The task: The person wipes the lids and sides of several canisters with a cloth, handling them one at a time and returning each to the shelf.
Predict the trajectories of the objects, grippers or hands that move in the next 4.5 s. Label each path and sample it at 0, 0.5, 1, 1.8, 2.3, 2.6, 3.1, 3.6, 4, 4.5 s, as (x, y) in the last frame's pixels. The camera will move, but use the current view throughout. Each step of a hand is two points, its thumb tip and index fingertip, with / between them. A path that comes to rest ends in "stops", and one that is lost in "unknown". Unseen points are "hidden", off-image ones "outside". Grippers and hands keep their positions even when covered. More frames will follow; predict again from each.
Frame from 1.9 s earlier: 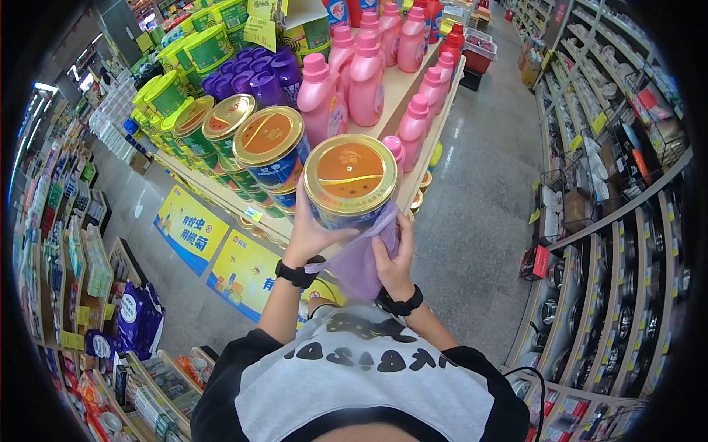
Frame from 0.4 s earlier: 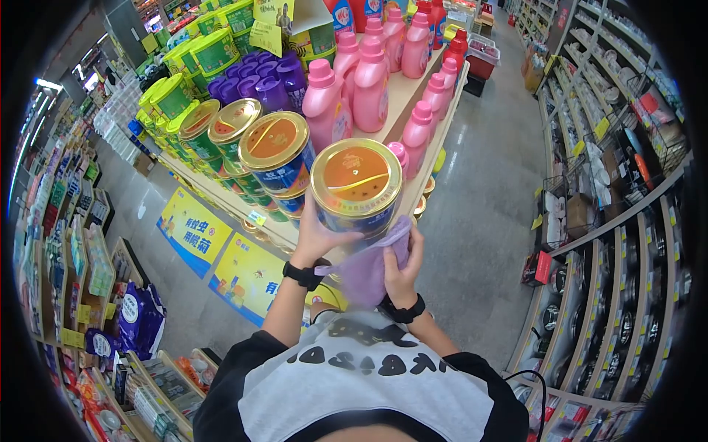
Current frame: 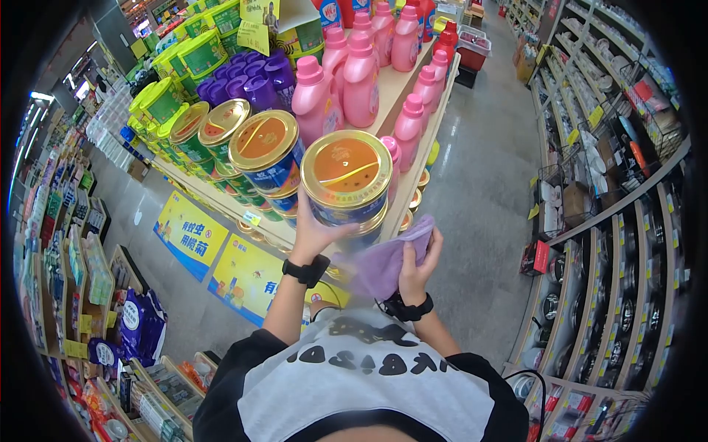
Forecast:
purple cloth: (386, 260) (381, 263) (381, 262) (379, 264) (372, 264) (366, 264) (359, 269) (369, 277) (366, 274) (378, 269)
left hand: (358, 227)/(314, 173) (356, 231)/(315, 176) (356, 231)/(316, 175) (355, 231)/(312, 173) (356, 233)/(314, 175) (347, 238)/(319, 176) stops
right hand: (406, 241)/(426, 220) (401, 244)/(419, 223) (402, 242)/(419, 223) (398, 242)/(414, 223) (392, 244)/(407, 226) (394, 246)/(409, 233) (390, 257)/(411, 248) (397, 268)/(418, 261) (394, 265)/(415, 257) (406, 262)/(430, 252)

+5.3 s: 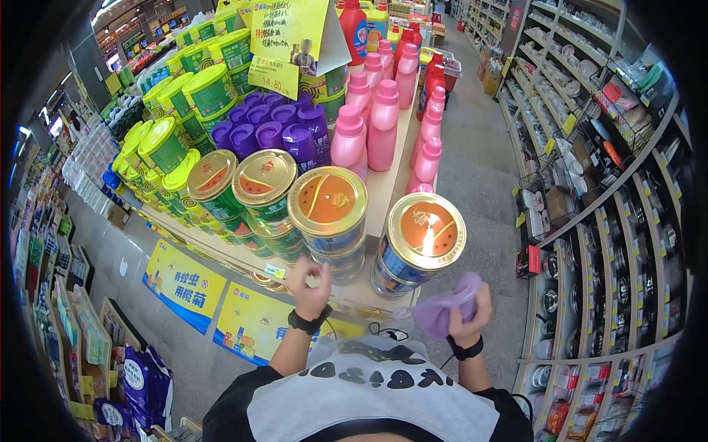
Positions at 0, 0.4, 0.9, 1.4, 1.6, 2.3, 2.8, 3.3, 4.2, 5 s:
blue canister with gold and orange lid: (329, 210) (329, 210) (329, 210) (333, 210) (334, 211) (333, 211) (332, 211) (333, 210) (324, 230) (314, 227)
purple cloth: (445, 307) (392, 312) (332, 326) (342, 325) (328, 332) (368, 335) (357, 329) (352, 332) (329, 292) (304, 235)
left hand: (330, 268)/(322, 270) (341, 266)/(335, 267) (324, 251)/(284, 209) (345, 253)/(288, 206) (345, 254)/(289, 206) unknown
right hand: (449, 306)/(468, 286) (406, 306)/(428, 292) (345, 312)/(352, 292) (356, 317)/(370, 298) (331, 316)/(337, 298) (365, 335)/(369, 319) (376, 326)/(393, 313) (370, 330)/(385, 318) (350, 276)/(363, 254) (298, 226)/(284, 191)

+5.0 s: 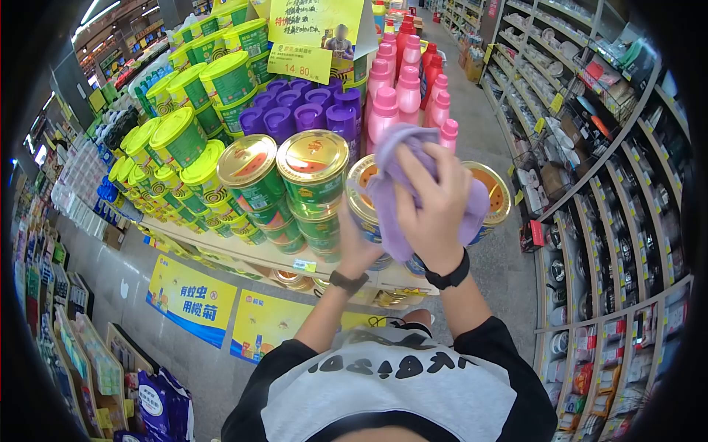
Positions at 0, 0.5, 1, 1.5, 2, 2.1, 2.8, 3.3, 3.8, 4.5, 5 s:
purple cloth: (415, 188) (408, 206) (399, 230) (415, 212) (418, 227) (419, 232) (393, 271) (395, 263) stops
left hand: (404, 228)/(357, 186) (393, 225)/(355, 186) (384, 224)/(350, 193) (398, 236)/(350, 190) (394, 229)/(354, 189) (389, 224)/(354, 189) (399, 234)/(343, 190) (397, 229)/(342, 185) stops
right hand: (400, 183)/(397, 144) (362, 206)/(366, 180) (363, 230)/(370, 213) (382, 191)/(388, 167) (379, 208)/(386, 188) (379, 213)/(384, 193) (407, 237)/(415, 226) (415, 229)/(418, 220) (414, 225)/(422, 212) (412, 225)/(420, 211) (409, 228)/(420, 215)

